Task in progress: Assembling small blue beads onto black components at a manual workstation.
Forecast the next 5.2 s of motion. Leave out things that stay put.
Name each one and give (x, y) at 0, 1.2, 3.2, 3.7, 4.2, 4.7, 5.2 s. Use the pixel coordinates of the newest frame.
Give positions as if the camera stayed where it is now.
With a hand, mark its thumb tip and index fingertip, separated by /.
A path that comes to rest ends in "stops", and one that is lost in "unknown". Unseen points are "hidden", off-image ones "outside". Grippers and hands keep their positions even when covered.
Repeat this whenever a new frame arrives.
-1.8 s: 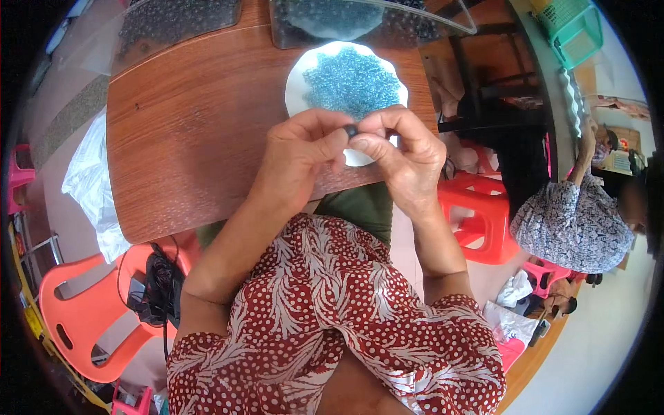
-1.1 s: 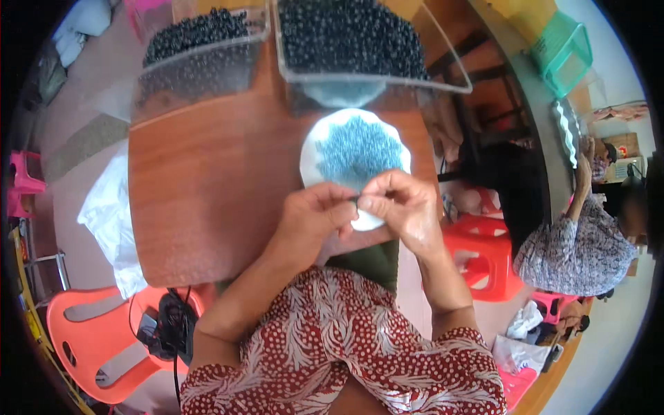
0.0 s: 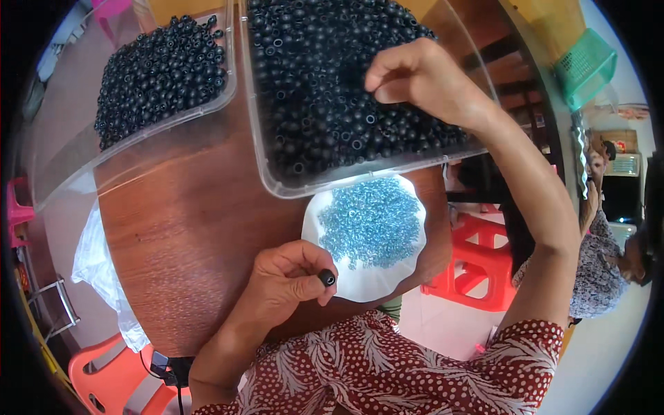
black hollow bead: (327, 278) (318, 280) (352, 287) (372, 309) (374, 306) (370, 308) (374, 314)
small black cap: hidden hidden (384, 303) (390, 316) (381, 317) stops
left hand: (325, 277)/(327, 269) (318, 285)/(324, 271) (344, 294)/(353, 276) (363, 315)/(373, 300) (365, 311)/(372, 297) (363, 310)/(370, 293) (367, 311)/(374, 297)
right hand: (384, 88)/(377, 85) (388, 120)/(380, 120) (389, 308)/(390, 297) (392, 321)/(400, 311) (387, 317)/(392, 316) (382, 315)/(384, 312) (385, 327)/(383, 314)

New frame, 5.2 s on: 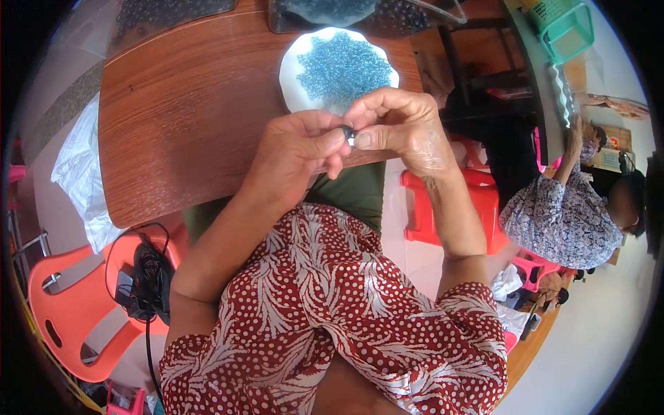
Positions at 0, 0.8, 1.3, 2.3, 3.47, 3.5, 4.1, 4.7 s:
black hollow bead: (347, 132) (349, 146) (350, 166) hidden hidden hidden hidden hidden
left hand: (339, 133)/(347, 127) (342, 144)/(352, 144) (345, 161)/(349, 164) outside (331, 93)/(339, 79) (331, 91)/(336, 81) (330, 81)/(325, 91) (319, 107)/(322, 100)
right hand: (358, 141)/(355, 118) (359, 153)/(339, 138) (359, 169)/(344, 162) (342, 111)/(328, 104) (343, 96)/(345, 89) (342, 97)/(344, 89) (347, 93)/(349, 77) (362, 95)/(361, 86)

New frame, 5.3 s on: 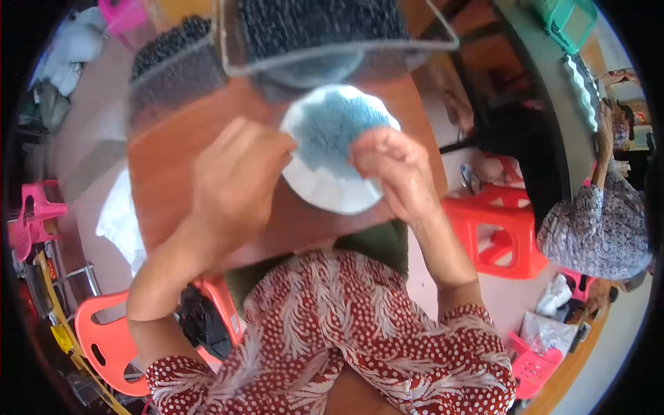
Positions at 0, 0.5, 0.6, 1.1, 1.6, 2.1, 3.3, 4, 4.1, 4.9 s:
small translucent blue bead: hidden hidden hidden hidden hidden (351, 180) (348, 202) (337, 189) stops
black hollow bead: hidden hidden hidden hidden hidden (268, 113) (315, 168) (321, 175) (321, 178) (327, 180)
left hand: (283, 156)/(288, 147) (272, 12)/(271, 10) (291, 24)/(292, 22) (314, 63)/(315, 52) (320, 41)/(315, 41) (257, 103)/(276, 101) (302, 167)/(317, 149) (312, 178)/(326, 166) (312, 180)/(326, 168) (316, 182)/(333, 171)
right hand: (365, 160)/(359, 149) (358, 179)/(359, 166) (359, 177)/(358, 164) (362, 172)/(365, 158) (363, 178)/(365, 166) (361, 182)/(358, 173) (355, 201)/(354, 192) (347, 191)/(349, 178) stops

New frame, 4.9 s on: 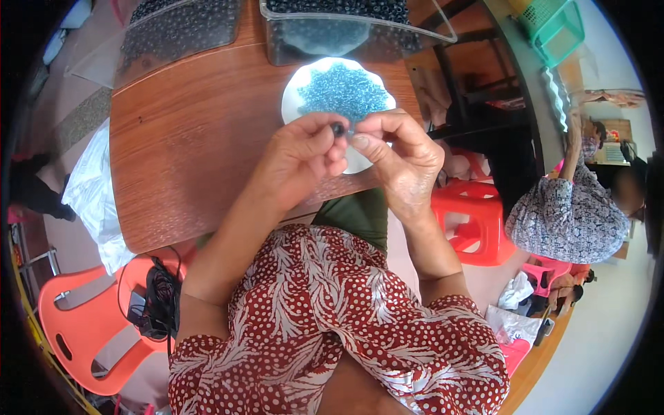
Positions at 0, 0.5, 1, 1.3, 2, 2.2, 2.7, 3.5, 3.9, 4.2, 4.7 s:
black hollow bead: (337, 130) (341, 135) (307, 147) (273, 98) (273, 107) (275, 109) (272, 110) (273, 111) (273, 111) (272, 107) (269, 100)
left hand: (327, 129)/(343, 122) (333, 138)/(343, 128) (301, 146)/(314, 143) (265, 97)/(281, 95) (265, 103)/(281, 105) (271, 104)/(281, 110) (269, 106)/(279, 111) (270, 105)/(278, 113) (269, 104)/(278, 114) (265, 101)/(281, 110) (259, 98)/(277, 98)
right hand: (359, 138)/(363, 128) (348, 144)/(356, 134) (358, 148)/(361, 139) (382, 128)/(382, 122) outside (341, 0)/outside (327, 25)/(321, 25) (323, 41)/(319, 33) (322, 36)/(320, 32) outside outside

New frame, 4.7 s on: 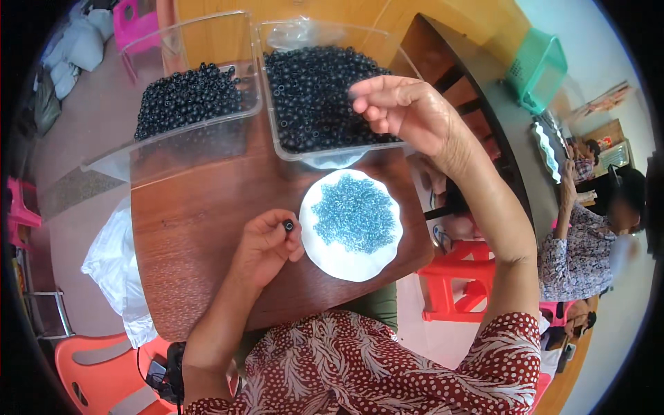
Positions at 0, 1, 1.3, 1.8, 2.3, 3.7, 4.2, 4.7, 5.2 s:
black hollow bead: (288, 225) (291, 237) (291, 236) (290, 236) (293, 236) (346, 260) (354, 266) (360, 262) (365, 268)
left hand: (280, 226)/(294, 221) (290, 233)/(296, 236) (288, 233)/(296, 236) (285, 233)/(297, 235) (288, 233)/(298, 235) (338, 260)/(349, 251) (345, 267)/(355, 259) (350, 263)/(361, 255) (356, 269)/(365, 259)
right hand: (375, 97)/(360, 92) (339, 125)/(331, 124) (338, 127)/(328, 123) (333, 109)/(327, 105) (323, 122)/(328, 117) (372, 270)/(374, 254) (372, 276)/(373, 264) stops

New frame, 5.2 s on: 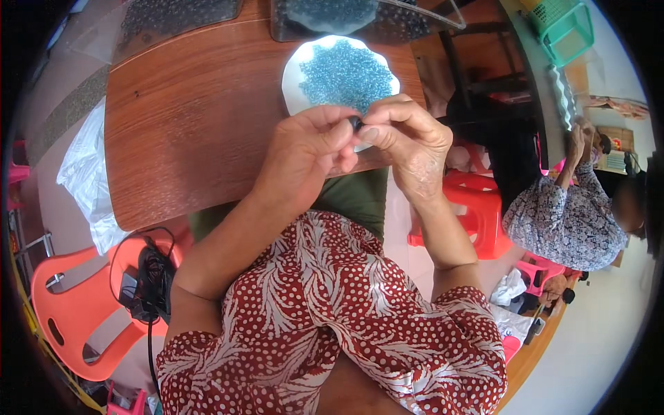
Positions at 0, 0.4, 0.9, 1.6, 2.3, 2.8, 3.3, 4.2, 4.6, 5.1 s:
black hollow bead: (355, 123) (360, 124) (362, 129) (358, 144) (320, 99) outside hidden hidden hidden hidden
black hollow bead: hidden hidden hidden hidden hidden hidden hidden (323, 12) (323, 42) (328, 48)
left hand: (345, 122)/(357, 117) (351, 121)/(362, 119) (355, 126)/(360, 126) (352, 143)/(357, 145) (319, 101)/(330, 98) outside outside (314, 13)/(320, 3) (312, 39)/(325, 35) (327, 54)/(328, 39)
right hand: (364, 130)/(369, 120) (374, 129)/(374, 112) (375, 131)/(360, 114) (357, 143)/(354, 134) (321, 108)/(316, 88) outside outside (336, 23)/(324, 2) (339, 51)/(327, 26) (342, 58)/(336, 34)

